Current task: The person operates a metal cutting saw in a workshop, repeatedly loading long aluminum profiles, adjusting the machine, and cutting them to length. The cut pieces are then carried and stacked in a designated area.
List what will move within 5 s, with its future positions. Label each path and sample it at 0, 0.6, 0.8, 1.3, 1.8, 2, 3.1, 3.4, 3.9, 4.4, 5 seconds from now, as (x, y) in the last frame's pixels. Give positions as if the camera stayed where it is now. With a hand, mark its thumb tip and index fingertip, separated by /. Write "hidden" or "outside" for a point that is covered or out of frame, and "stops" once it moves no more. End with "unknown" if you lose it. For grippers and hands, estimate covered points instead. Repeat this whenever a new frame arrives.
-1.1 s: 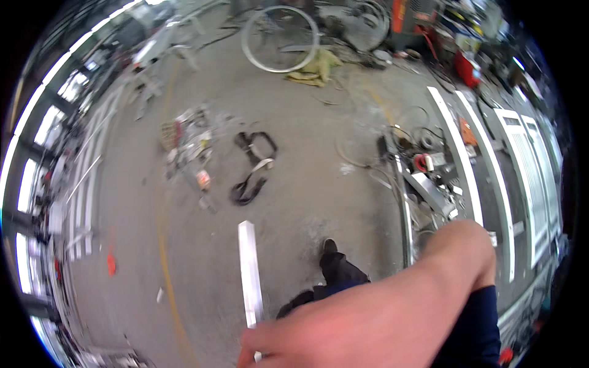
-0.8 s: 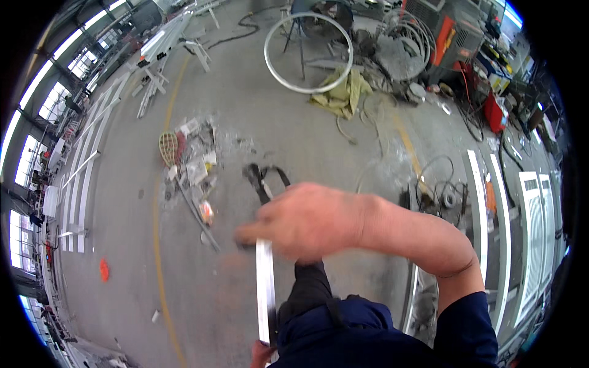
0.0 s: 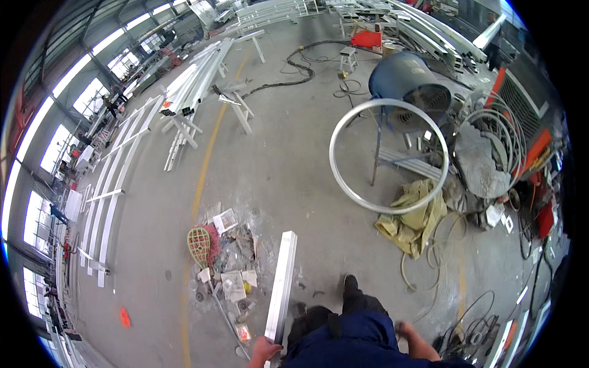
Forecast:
square aluminum tube: (278, 308) (263, 178) (261, 142) (263, 86) (253, 65) (250, 63) (206, 60) (204, 57) stops
metal triangle square: hidden hidden hidden hidden hidden hidden (224, 37) (224, 37) (224, 37) (223, 36) (240, 30)
left hand: (282, 345)/(272, 347) (260, 194)/(251, 195) (254, 151)/(246, 152) (255, 87)/(251, 89) (249, 62)/(245, 64) (245, 60)/(242, 62) (208, 56)/(206, 57) (203, 53)/(200, 54) (202, 56)/(201, 56) (218, 46)/(215, 46) (228, 45)/(224, 45)
right hand: (397, 328)/(399, 326) (353, 163)/(356, 166) (342, 161)/(346, 164) (305, 63)/(306, 64) (300, 54)/(301, 57) (300, 54)/(302, 57) (258, 36)/(259, 38) (251, 38)/(252, 40) (245, 36)/(246, 38) (228, 38)/(228, 38) (245, 33)/(245, 32)

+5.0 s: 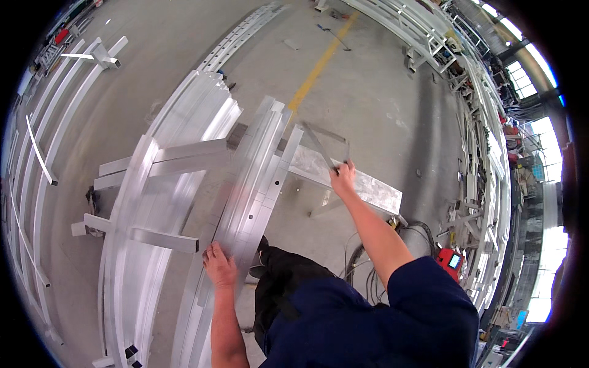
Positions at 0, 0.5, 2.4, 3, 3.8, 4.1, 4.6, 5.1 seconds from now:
metal triangle square: (329, 147) (337, 172) hidden hidden hidden hidden hidden hidden
rectangular welded aluminum frame: (400, 26) (400, 26) (400, 26) (400, 26) (400, 26) (400, 26) (388, 15) (378, 10)
left hand: (231, 259)/(214, 243) (221, 275)/(211, 270) (390, 214)/(387, 203) (409, 136)/(402, 135) (385, 63)/(382, 64) (382, 28)/(379, 28) (384, 20)/(382, 16) (380, 24)/(379, 24)
right hand: (332, 172)/(337, 168) (340, 196)/(343, 191) (424, 274)/(420, 275) (449, 189)/(444, 192) (420, 48)/(418, 48) (416, 43)/(415, 45) (398, 33)/(404, 36) (401, 22)/(401, 24)

